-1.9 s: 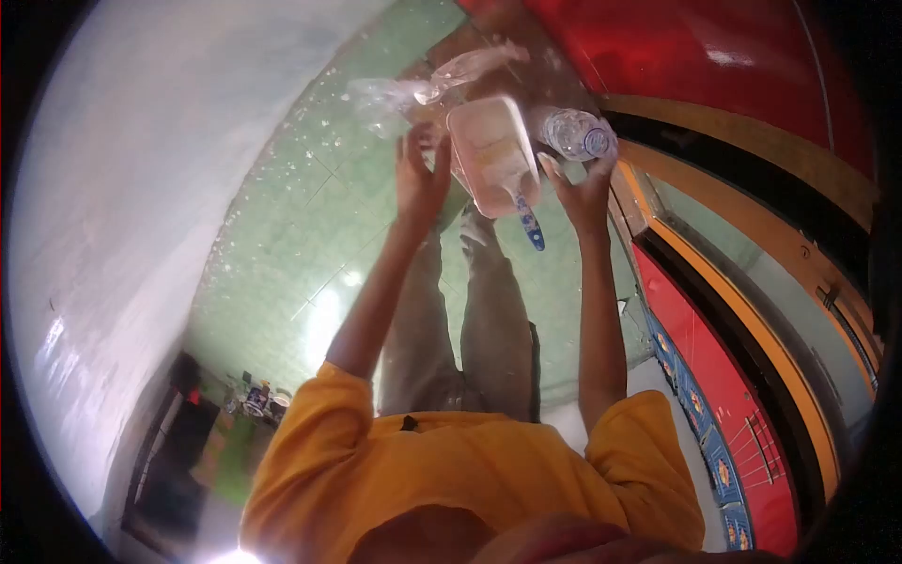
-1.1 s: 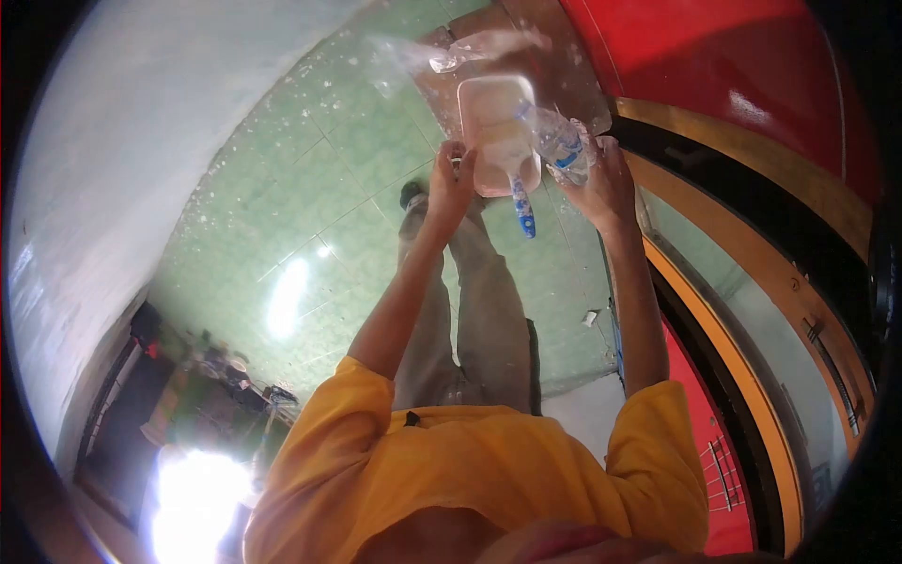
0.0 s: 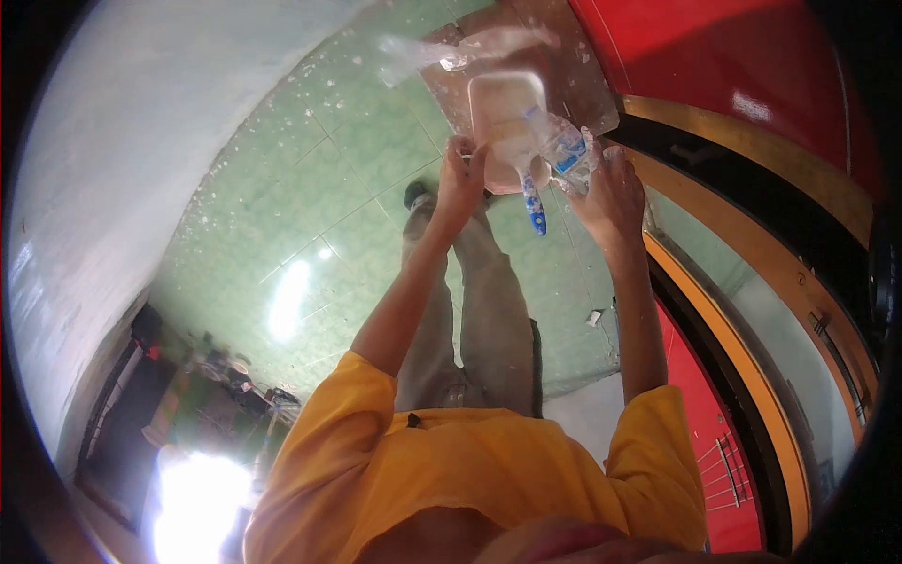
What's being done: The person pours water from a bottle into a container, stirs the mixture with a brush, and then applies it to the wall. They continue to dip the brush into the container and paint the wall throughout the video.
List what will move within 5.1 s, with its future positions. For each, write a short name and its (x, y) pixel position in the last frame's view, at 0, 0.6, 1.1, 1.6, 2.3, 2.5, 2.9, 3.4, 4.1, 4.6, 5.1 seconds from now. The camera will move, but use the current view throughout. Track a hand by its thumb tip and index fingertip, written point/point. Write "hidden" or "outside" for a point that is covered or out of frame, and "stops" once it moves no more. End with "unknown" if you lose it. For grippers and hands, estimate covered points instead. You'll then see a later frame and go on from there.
pink rectangular plastic container: (509, 131) (509, 132) (510, 133) (510, 133) (476, 144) (457, 173) (380, 425) (301, 550) (250, 503) (149, 466) (112, 433)
clear plastic water bottle: (564, 147) (564, 150) (567, 138) (595, 145) (587, 121) (604, 118) stops
paintbrush with blue handle: (527, 182) (527, 182) (527, 182) (527, 182) (506, 213) (495, 259) (498, 456) outside outside (126, 531) (109, 484)
left hand: (484, 148)/(471, 146) (494, 150)/(476, 152) (490, 138)/(480, 127) (483, 135)/(479, 135) (433, 157)/(453, 140) (413, 194)/(424, 145) (319, 409)/(349, 286) (223, 504)/(219, 409) (218, 473)/(212, 381) (143, 447)/(135, 384) (113, 425)/(108, 376)
right hand: (570, 182)/(593, 132) (575, 190)/(596, 135) (603, 162)/(600, 116) (576, 165)/(618, 135) (566, 138)/(617, 108) (562, 252)/(624, 209) (483, 443)/(536, 448) outside outside (117, 490)/(110, 481) (99, 451)/(92, 442)

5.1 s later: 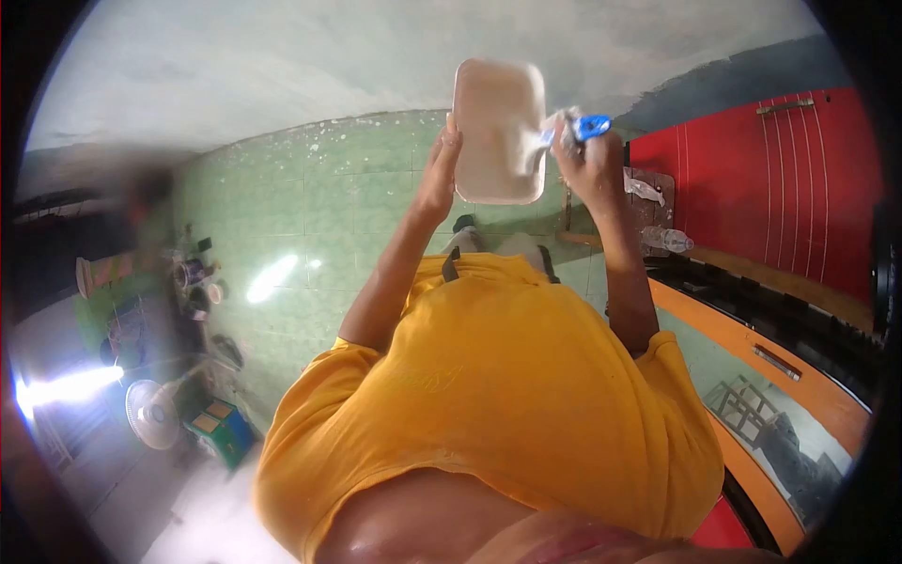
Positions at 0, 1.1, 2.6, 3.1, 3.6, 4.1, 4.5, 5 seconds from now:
pink rectangular plastic container: (499, 133) (479, 138) (258, 125) (256, 123) (192, 133) (171, 143) stops
paintbrush with blue handle: (554, 137) (522, 104) (234, 110) (231, 98) (156, 133) (140, 124) (136, 134) (137, 132)
left hand: (449, 129)/(469, 115) (429, 147)/(443, 132) (222, 139)/(254, 121) (221, 140)/(248, 120) (166, 149)/(191, 131) (149, 156)/(171, 139) stops
right hand: (549, 124)/(556, 117) (519, 103)/(526, 97) (254, 107)/(263, 101) (252, 88)/(265, 84) (172, 119)/(179, 117) (157, 114)/(164, 115) (152, 123)/(158, 121) (153, 119)/(158, 117)

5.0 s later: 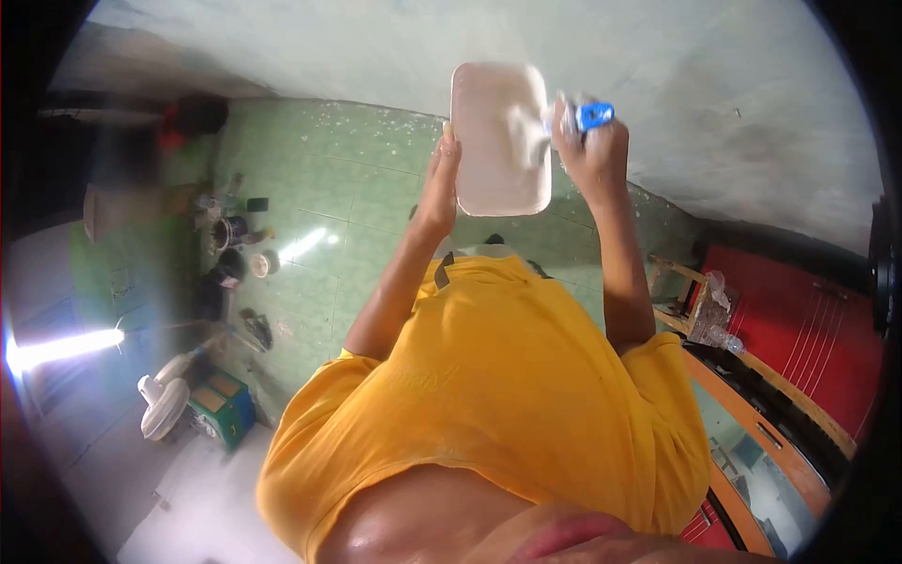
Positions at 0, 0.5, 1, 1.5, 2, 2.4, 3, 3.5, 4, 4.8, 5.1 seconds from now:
pink rectangular plastic container: (500, 140) (376, 76) (324, 71) (331, 87) (329, 90) (365, 117) (373, 143) (324, 126) (244, 117) (225, 115) (228, 112)
paintbrush with blue handle: (555, 125) (375, 48) (343, 32) (357, 65) (356, 70) (363, 92) (376, 121) (355, 103) (258, 56) (274, 69) (297, 82)
left hand: (447, 143)/(461, 127) (322, 75)/(357, 70) (279, 62)/(321, 62) (292, 80)/(329, 75) (286, 87)/(324, 77) (317, 111)/(353, 104) (324, 140)/(357, 126) (281, 129)/(317, 121) (218, 120)/(244, 121) (200, 113)/(231, 117) (202, 108)/(235, 113)
right hand: (552, 110)/(559, 114) (370, 39)/(386, 37) (338, 25)/(352, 21) (355, 54)/(366, 60) (352, 55)/(363, 64) (359, 86)/(369, 89) (375, 109)/(386, 112) (354, 81)/(369, 92) (256, 33)/(265, 41) (282, 43)/(286, 52) (310, 82)/(304, 78)

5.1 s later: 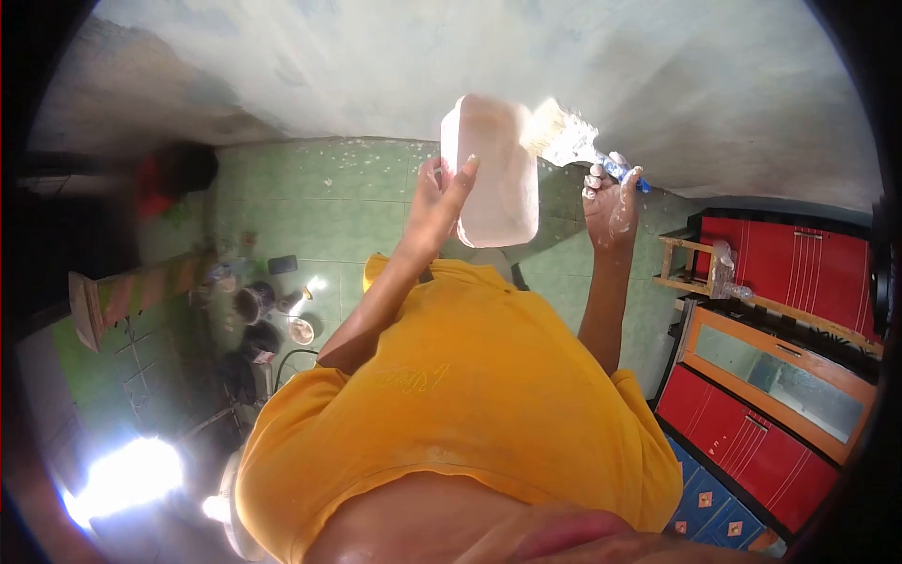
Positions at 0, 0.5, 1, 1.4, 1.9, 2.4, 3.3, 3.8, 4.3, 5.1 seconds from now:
pink rectangular plastic container: (492, 171) (517, 185) (547, 199) (569, 221) (535, 227) (536, 220) (534, 236) (556, 238) (547, 241) (546, 238)
paintbrush with blue handle: (592, 155) (606, 177) (640, 189) (615, 208) (592, 204) (606, 164) (587, 151) (654, 135) (586, 155) (593, 140)
left hand: (474, 160)/(450, 166) (502, 180)/(474, 172) (533, 196)/(502, 183) (557, 228)/(537, 215) (518, 233)/(514, 218) (523, 225)/(516, 213) (529, 250)/(515, 233) (548, 246)/(538, 231) (542, 254)/(529, 239) (543, 258)/(526, 235)
right hand: (641, 171)/(609, 156) (633, 186)/(626, 176) (672, 197)/(652, 192) (648, 209)/(624, 216) (621, 209)/(595, 205) (616, 174)/(604, 170) (591, 158)/(585, 154) (652, 147)/(647, 141) (587, 157)/(579, 162) (595, 147)/(585, 151)

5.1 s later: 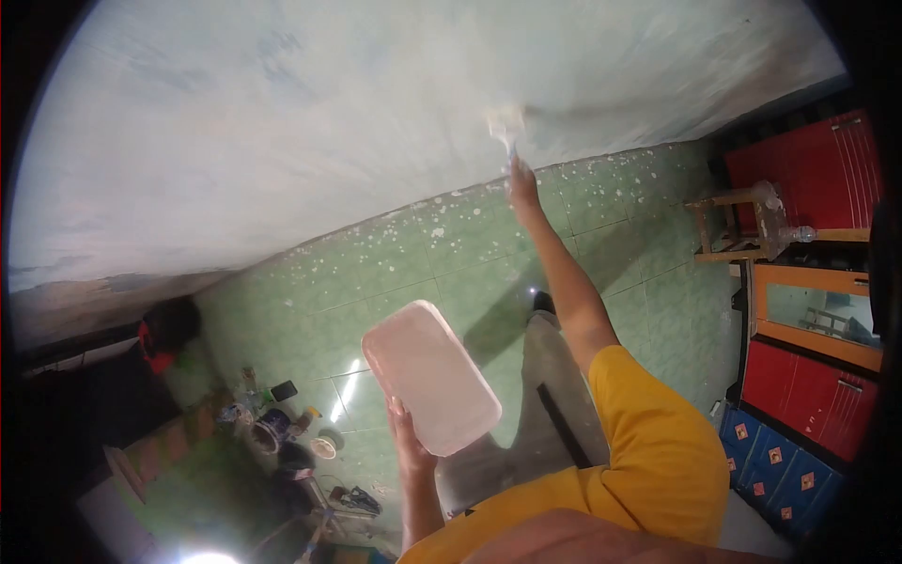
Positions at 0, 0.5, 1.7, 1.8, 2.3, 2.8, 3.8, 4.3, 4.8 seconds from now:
pink rectangular plastic container: (431, 378) (407, 392) (343, 415) (345, 414) (364, 437) (231, 427) (161, 484) (164, 523) (199, 561)
paintbrush with blue handle: (509, 144) (531, 39) (519, 92) (513, 134) outside (473, 127) (459, 110) hidden (461, 44)
left hand: (425, 418)/(393, 387) (368, 424)/(374, 389) (327, 452)/(317, 415) (347, 450)/(315, 415) (354, 492)/(317, 439) (207, 478)/(193, 416) (142, 514)/(142, 454) (142, 542)/(141, 485) outside/(164, 519)
right hand: (513, 155)/(506, 167) (548, 63)/(522, 87) (519, 116)/(509, 126) (513, 145)/(504, 157) outside/(539, 29) (471, 141)/(463, 155) (453, 116)/(443, 146) unknown

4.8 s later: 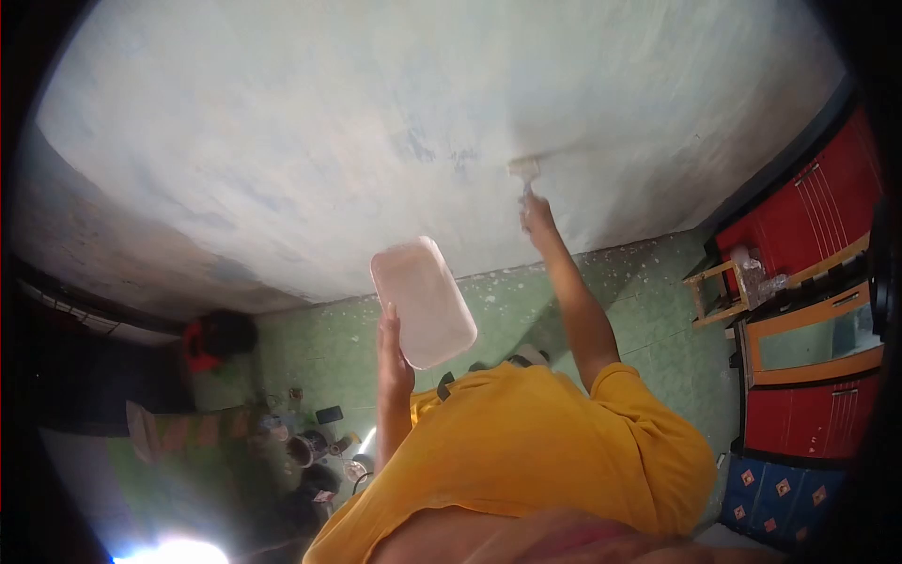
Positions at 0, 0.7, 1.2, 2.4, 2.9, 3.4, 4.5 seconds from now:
pink rectangular plastic container: (423, 302) (455, 325) (545, 320) (621, 347) (532, 364) (512, 347) (510, 349)
paintbrush with blue handle: (527, 183) (528, 178) (627, 264) (664, 309) (615, 288) (558, 260) (570, 241)
left hand: (389, 319)/(399, 296) (420, 347)/(428, 322) (531, 338)/(510, 323) (616, 361)/(584, 346) (523, 380)/(499, 362) (502, 358)/(490, 349) (502, 360)/(492, 352)
right hand: (526, 186)/(521, 204) (529, 195)/(521, 209) (677, 260)/(652, 263) (706, 294)/(687, 302) (642, 306)/(631, 303) (558, 261)/(554, 266) (575, 249)/(569, 257)

